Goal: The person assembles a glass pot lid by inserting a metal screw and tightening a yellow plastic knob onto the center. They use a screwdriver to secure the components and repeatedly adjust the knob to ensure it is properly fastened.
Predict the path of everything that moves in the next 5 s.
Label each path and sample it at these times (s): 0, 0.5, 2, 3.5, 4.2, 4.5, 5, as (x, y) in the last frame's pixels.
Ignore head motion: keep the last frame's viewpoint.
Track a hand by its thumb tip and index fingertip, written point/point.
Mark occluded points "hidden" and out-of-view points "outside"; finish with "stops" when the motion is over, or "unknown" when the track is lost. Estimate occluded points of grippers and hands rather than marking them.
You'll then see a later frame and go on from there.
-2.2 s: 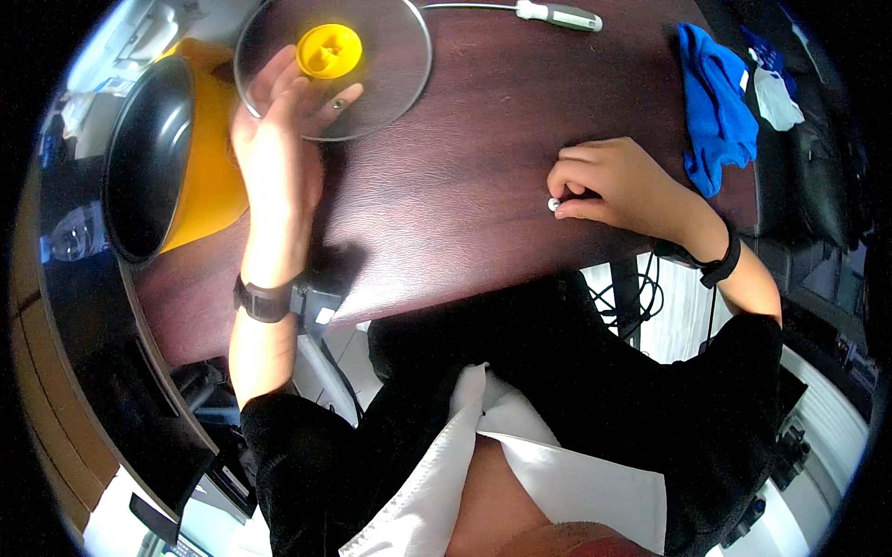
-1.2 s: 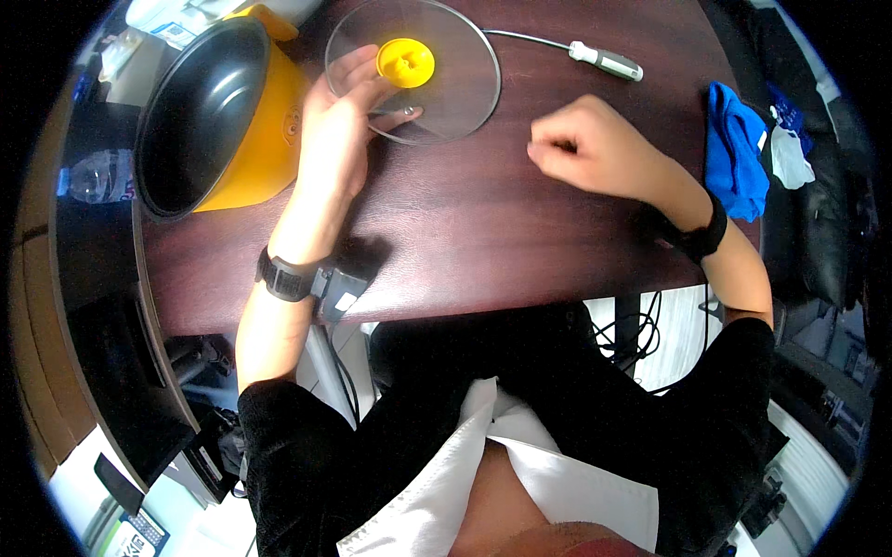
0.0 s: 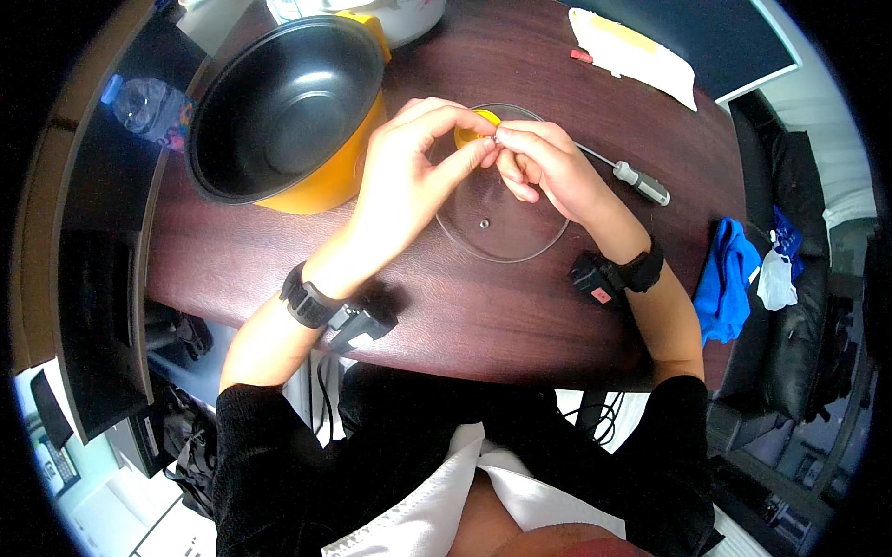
glass pot lid: (503, 184) (503, 184) (503, 184) (630, 147) (603, 171) (555, 157) (526, 148)
left hand: (485, 148)/(483, 128) (483, 146)/(478, 133) (476, 143)/(467, 128) (478, 155)/(477, 157) (476, 116)/(499, 131) (485, 121)/(517, 112) (484, 130)/(505, 110)
right hand: (501, 126)/(490, 164) (495, 135)/(490, 162) (546, 128)/(539, 151) (692, 121)/(670, 117) (653, 118)/(629, 115) (591, 112)/(584, 112) (522, 130)/(531, 142)

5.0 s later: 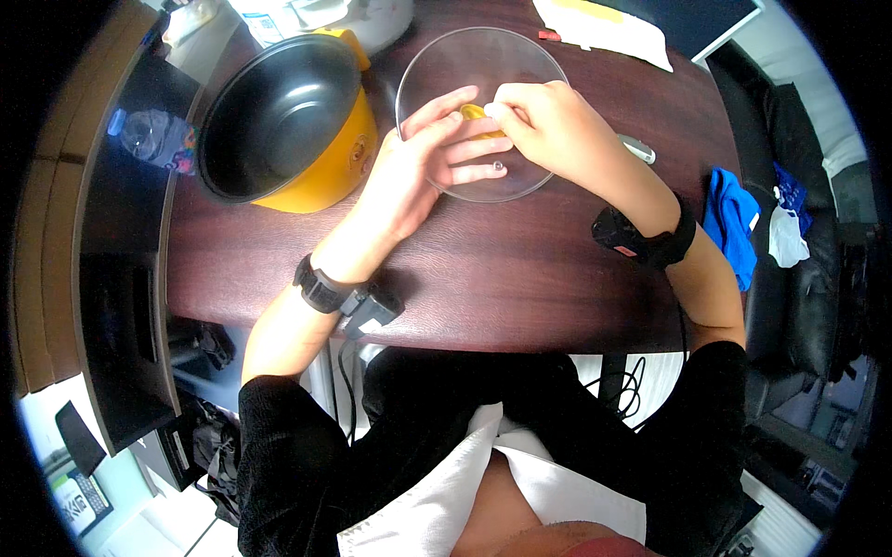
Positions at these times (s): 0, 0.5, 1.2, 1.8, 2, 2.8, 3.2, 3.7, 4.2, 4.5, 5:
glass pot lid: (484, 114) (476, 121) (466, 98) (475, 106) (475, 104) (477, 104) (475, 102) (476, 96) (491, 80) (494, 65) (491, 72)
yellow plastic knob: (477, 120) (477, 120) (484, 130) (491, 110) (488, 113) (478, 114) (480, 115) (480, 111) (488, 83) (480, 64) (482, 77)
small white washer: hidden (485, 118) (468, 97) (476, 111) (475, 109) (476, 108) (477, 108) (479, 103) (489, 77) stops
left hand: (458, 113)/(477, 93) (456, 120)/(473, 100) (430, 107)/(451, 79) (440, 119)/(459, 94) (441, 125)/(458, 93) (439, 116)/(453, 88) (440, 116)/(453, 85) (445, 117)/(452, 79) (432, 96)/(455, 60) (420, 75)/(441, 42) (432, 89)/(452, 49)
right hand: (494, 109)/(506, 119) (492, 115)/(512, 124) (504, 127)/(505, 111) (505, 106)/(495, 117) (501, 112)/(489, 121) (510, 115)/(495, 135) (512, 124)/(496, 135) (516, 125)/(495, 128) (483, 150)/(467, 126) (467, 160)/(436, 142) (458, 141)/(432, 126)

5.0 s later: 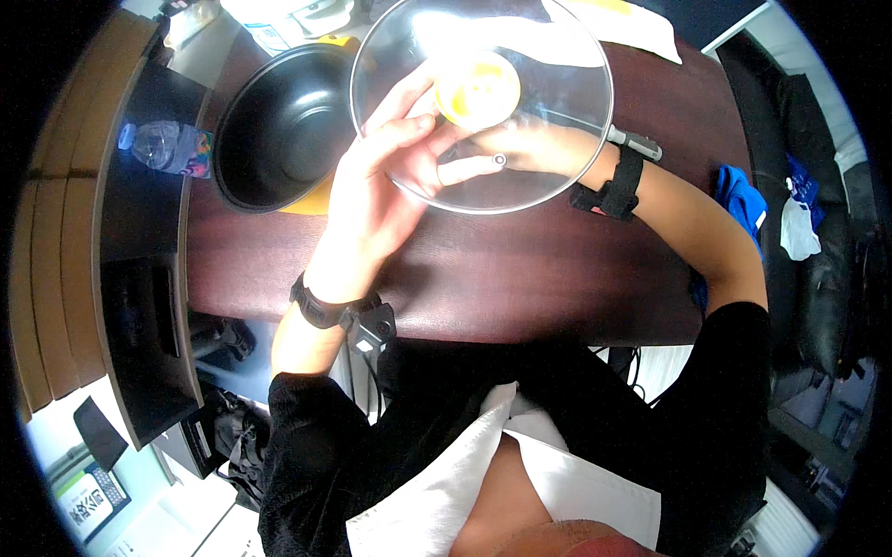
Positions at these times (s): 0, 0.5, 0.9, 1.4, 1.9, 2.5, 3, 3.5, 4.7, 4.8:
glass pot lid: (481, 92) (486, 98) (479, 88) (477, 90) (473, 108) (471, 112) (463, 113) stops
yellow plastic knob: (477, 89) (486, 94) (478, 86) (476, 88) (474, 104) (472, 110) (464, 109) stops
small metal screw: hidden hidden hidden hidden hidden hidden (561, 114) (470, 112) stops
small white washer: (481, 86) (487, 94) (479, 84) (477, 88) (474, 104) (472, 108) (464, 109) (467, 113) stops
left hand: (424, 112)/(447, 60) (443, 117)/(460, 66) (429, 112)/(447, 60) (429, 111)/(446, 63) (442, 123)/(450, 77) (439, 129)/(450, 84) (438, 130)/(444, 88) (444, 131)/(448, 92) (453, 137)/(448, 95) (453, 137)/(448, 95)
right hand: (458, 147)/(432, 133) (483, 152)/(463, 129) (484, 153)/(475, 143) (472, 158)/(450, 139) (594, 107)/(594, 119) (580, 106)/(573, 124) (563, 111)/(564, 119) (477, 112)/(489, 112) stops

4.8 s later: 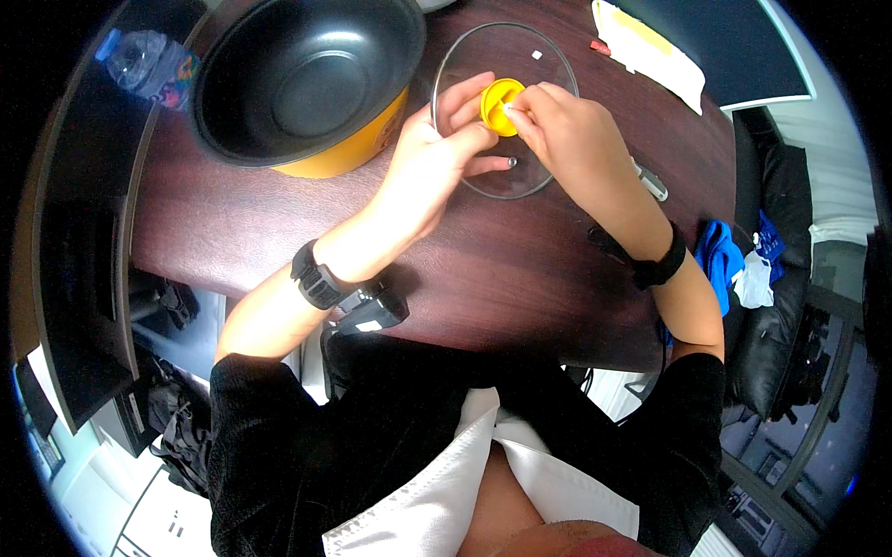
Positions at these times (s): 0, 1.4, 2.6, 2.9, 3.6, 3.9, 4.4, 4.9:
glass pot lid: (505, 110) (510, 123) (573, 156) (553, 150) (538, 143) (542, 142) (544, 145) (551, 156)
yellow plastic knob: (503, 107) (503, 118) (565, 146) (548, 138) (534, 130) (537, 129) (539, 132) (543, 142)
small metal screw: (507, 107) (511, 122) (564, 150) (552, 147) (546, 141) (547, 139) (552, 142) (553, 147)
small white washer: (507, 110) (510, 123) (569, 155) (555, 150) (546, 143) (548, 142) (551, 143) (552, 149)
left hand: (491, 128)/(491, 80) (488, 142)/(491, 89) (531, 171)/(565, 119) (524, 161)/(541, 107) (512, 149)/(521, 102) (514, 147)/(523, 101) (516, 149)/(525, 103) (521, 159)/(537, 114)
right hand: (514, 112)/(525, 108) (515, 125)/(527, 123) (564, 161)/(575, 157) (550, 150)/(567, 152) (547, 147)/(564, 140) (553, 149)/(564, 136) (564, 150)/(572, 134) (564, 161)/(563, 146)

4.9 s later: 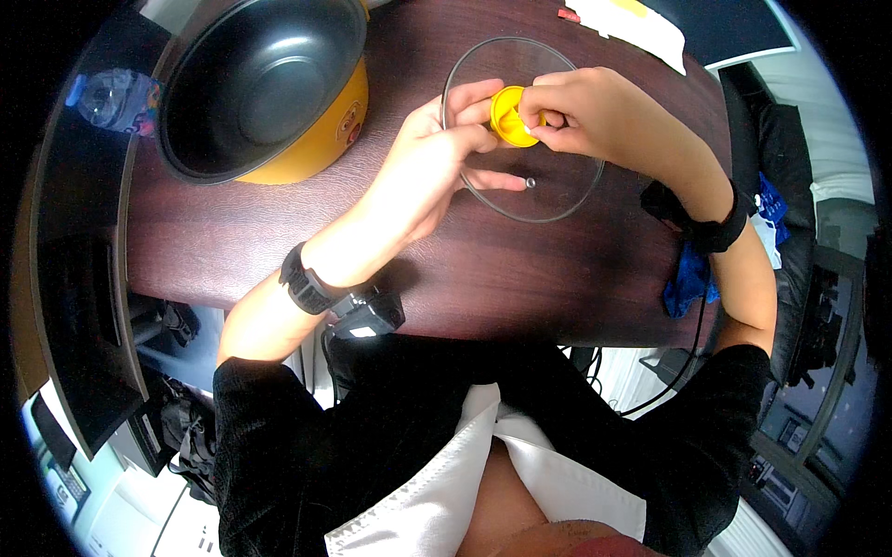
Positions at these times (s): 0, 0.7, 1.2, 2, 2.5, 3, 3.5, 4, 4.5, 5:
small metal screw: (526, 120) (529, 128) (530, 131) (539, 136) (540, 139) (567, 173) (566, 154) (582, 138) hidden hidden
small white washer: (525, 121) (529, 129) (529, 131) (539, 137) (536, 139) (534, 139) (527, 126) (524, 121) stops
right hand: (540, 132)/(537, 117) (539, 137)/(545, 121) (536, 142)/(550, 123) (547, 135)/(552, 133) (544, 143)/(559, 130) (543, 141)/(553, 127) (575, 162)/(584, 148) (583, 140)/(586, 135) (558, 151)/(590, 144) (571, 124)/(586, 131)

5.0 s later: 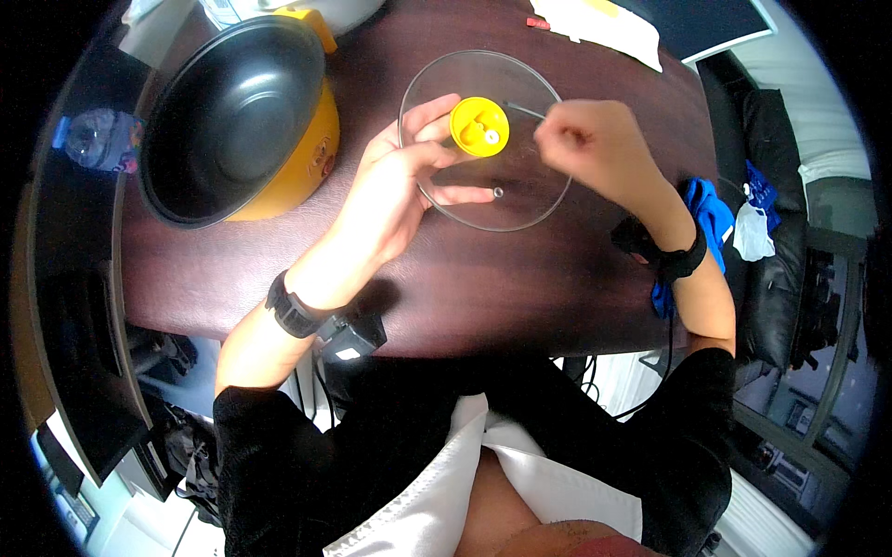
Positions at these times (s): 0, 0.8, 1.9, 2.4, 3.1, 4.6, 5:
glass pot lid: (486, 139) (485, 114) (482, 115) (467, 111) (462, 112) (465, 120) (468, 122)
yellow plastic knob: (479, 127) (493, 116) (487, 114) (470, 108) (460, 110) (463, 116) (466, 118)
small metal screw: hidden (580, 92) (566, 99) (524, 98) (472, 106) (472, 118) (477, 120)
small white washer: (492, 136) (491, 111) (487, 112) (471, 107) (467, 110) (472, 119) (475, 120)
left hand: (448, 153)/(459, 102) (459, 139)/(466, 85) (456, 142)/(461, 88) (444, 134)/(445, 84) (446, 136)/(441, 84) (448, 137)/(446, 92) (449, 140)/(448, 93)
right hand: (543, 136)/(559, 142) (583, 93)/(571, 112) (566, 103)/(565, 124) (522, 108)/(532, 112) (474, 111)/(493, 115) (484, 116)/(497, 112) (485, 117)/(500, 113)

